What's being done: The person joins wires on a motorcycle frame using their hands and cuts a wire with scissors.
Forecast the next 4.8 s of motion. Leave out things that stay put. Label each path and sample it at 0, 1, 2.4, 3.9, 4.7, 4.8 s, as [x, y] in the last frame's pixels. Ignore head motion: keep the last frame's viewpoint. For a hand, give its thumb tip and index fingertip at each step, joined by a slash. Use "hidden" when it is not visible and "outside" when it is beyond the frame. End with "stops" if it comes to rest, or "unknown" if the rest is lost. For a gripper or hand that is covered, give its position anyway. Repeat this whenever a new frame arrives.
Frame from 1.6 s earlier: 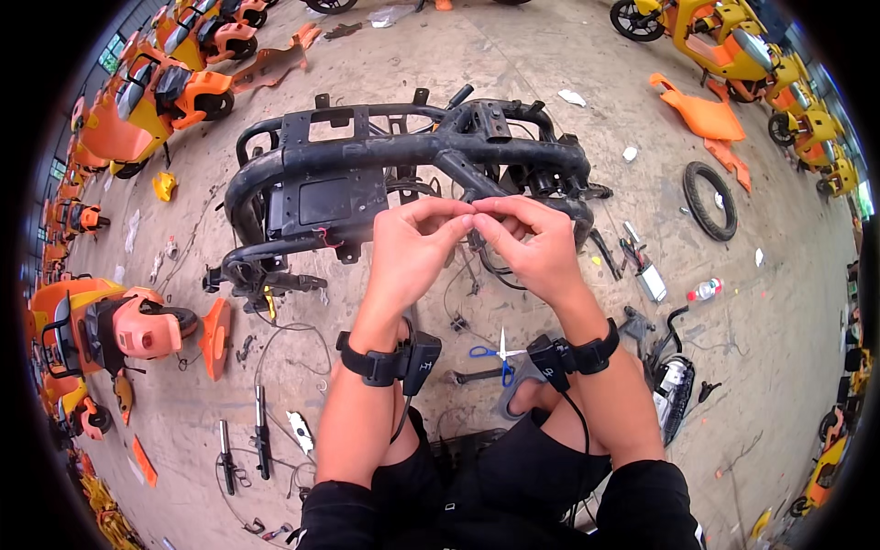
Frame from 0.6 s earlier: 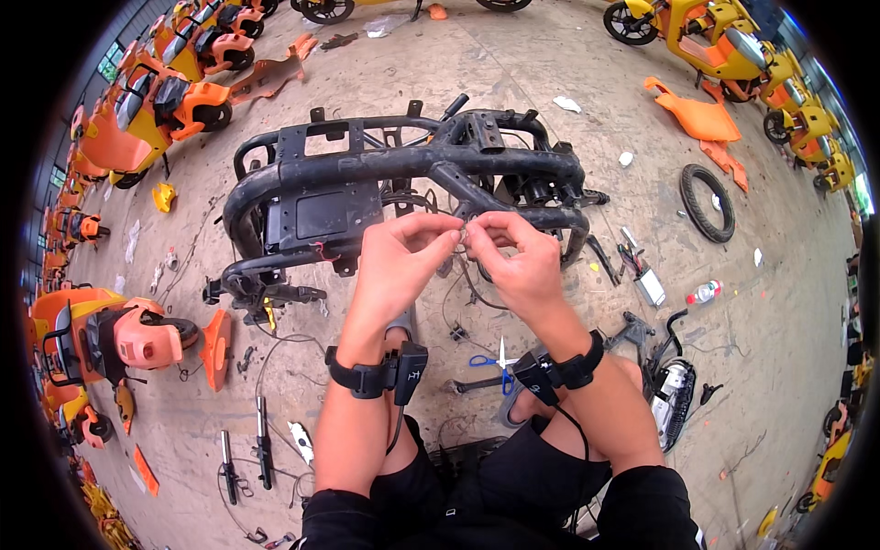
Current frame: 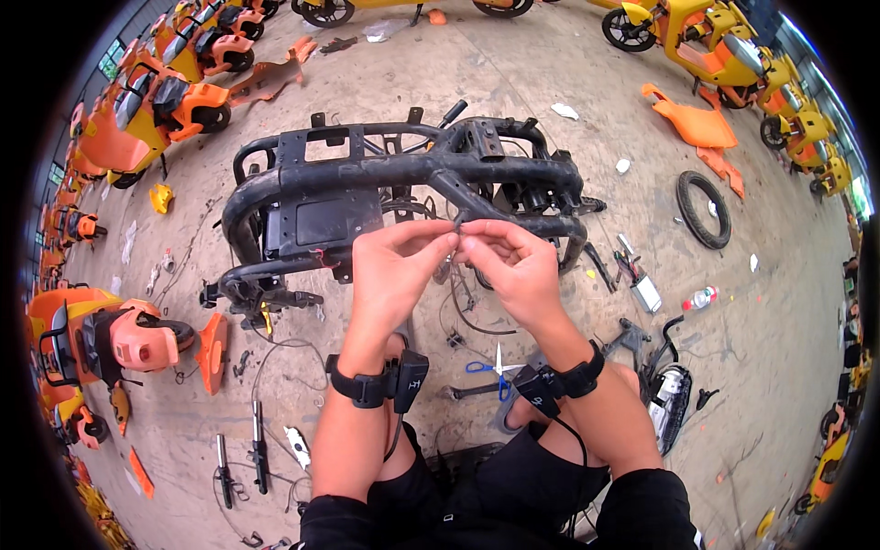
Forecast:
short black cable with metal tip: [462, 313] [468, 299] [476, 308] [476, 305] [485, 314] [485, 313]
right hand: [471, 240]/[464, 231] [464, 249]/[475, 215] [472, 246]/[474, 234] [462, 244]/[460, 235] [464, 239]/[459, 242] [463, 239]/[459, 243]

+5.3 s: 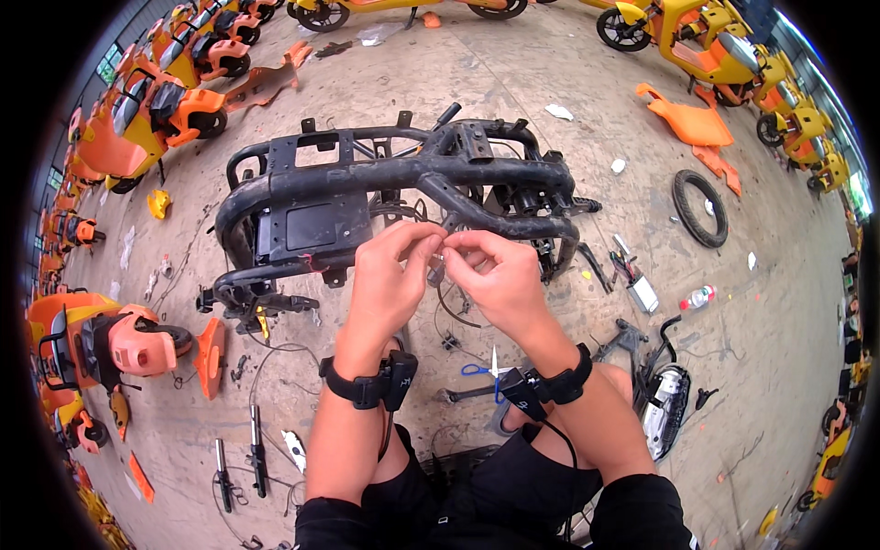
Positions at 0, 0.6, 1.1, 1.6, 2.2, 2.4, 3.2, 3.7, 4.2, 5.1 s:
short black cable with metal tip: [445, 305] [465, 311] [472, 310] [469, 307] [458, 310] stops

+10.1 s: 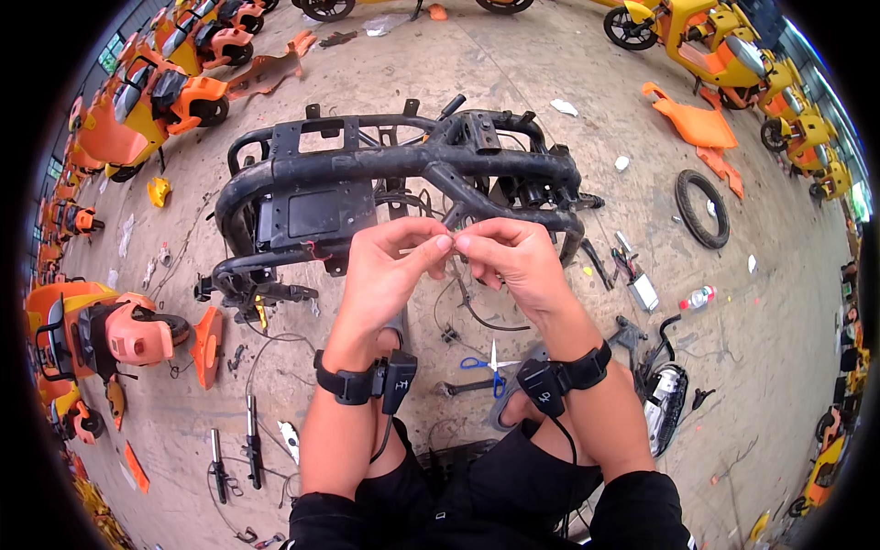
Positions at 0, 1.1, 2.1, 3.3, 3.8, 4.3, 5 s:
short black cable with metal tip: [467, 307] [466, 315] [457, 311] [448, 317] [456, 316] [464, 314] [473, 308]

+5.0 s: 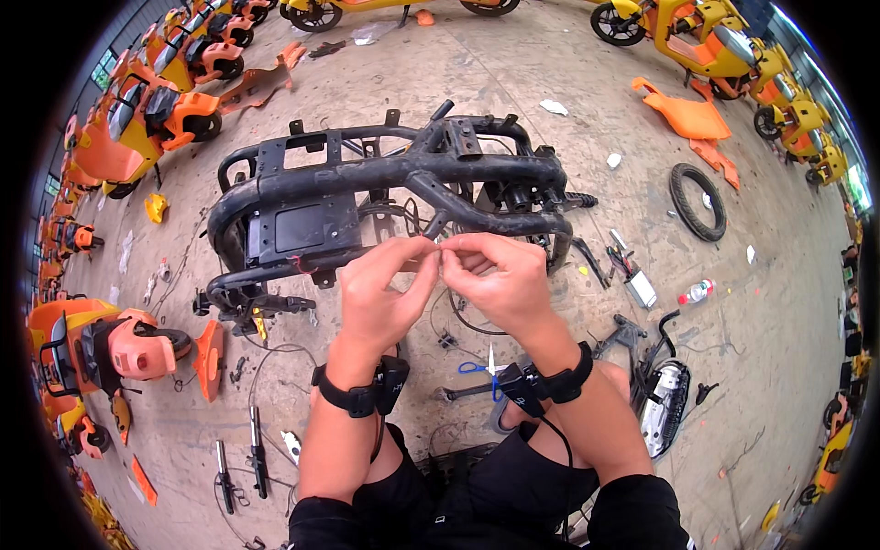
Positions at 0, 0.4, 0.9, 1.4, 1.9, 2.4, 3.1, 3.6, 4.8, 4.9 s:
short black cable with metal tip: [458, 315] [457, 316] [455, 309] [453, 321] [454, 324] [444, 324] [449, 316] [442, 315] stops
thin red and black wires: hidden hidden hidden hidden hidden hidden [439, 240] [437, 241] [417, 245] [417, 245]
left hand: [433, 256]/[430, 247] [429, 255]/[429, 246] [425, 256]/[424, 246] [423, 253]/[417, 245] [428, 252]/[423, 243] [427, 254]/[423, 245] [427, 248]/[430, 233] [430, 247]/[431, 239] [394, 241]/[395, 233] [393, 240]/[394, 231]

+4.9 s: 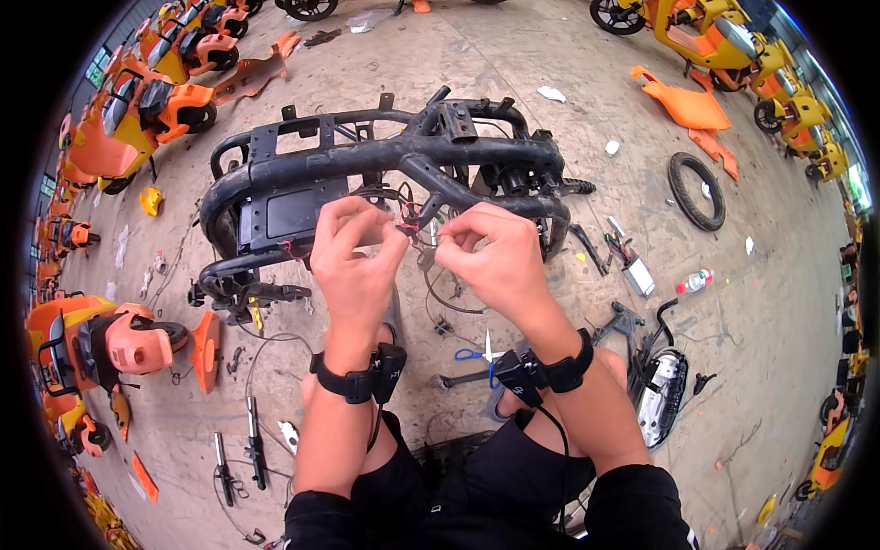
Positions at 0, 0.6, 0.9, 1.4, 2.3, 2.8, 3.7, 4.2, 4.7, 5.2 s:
short black cable with metal tip: [435, 296] [441, 301] [438, 298] hidden hidden [441, 295] [462, 308] [491, 320] [467, 302] [467, 324]
thin red and black wires: [410, 230] [417, 238] [422, 251] hidden hidden [416, 222] [441, 225] [442, 253] [437, 266] [450, 252]
left hand: [385, 225]/[386, 216] [417, 259]/[421, 226] [411, 255]/[411, 244] [388, 237]/[389, 231] [415, 253]/[411, 236] [416, 243]/[414, 241] [453, 294]/[439, 246] [469, 332]/[471, 325] [465, 335]/[461, 339] [427, 224]/[448, 228]
right hand: [446, 241]/[449, 233] [456, 238]/[457, 227] [440, 239]/[438, 235] [409, 229]/[399, 219] [440, 239]/[436, 208] [447, 243]/[454, 203] [484, 222]/[470, 204] [522, 224]/[509, 205] [470, 327]/[473, 287] [501, 288]/[481, 288]

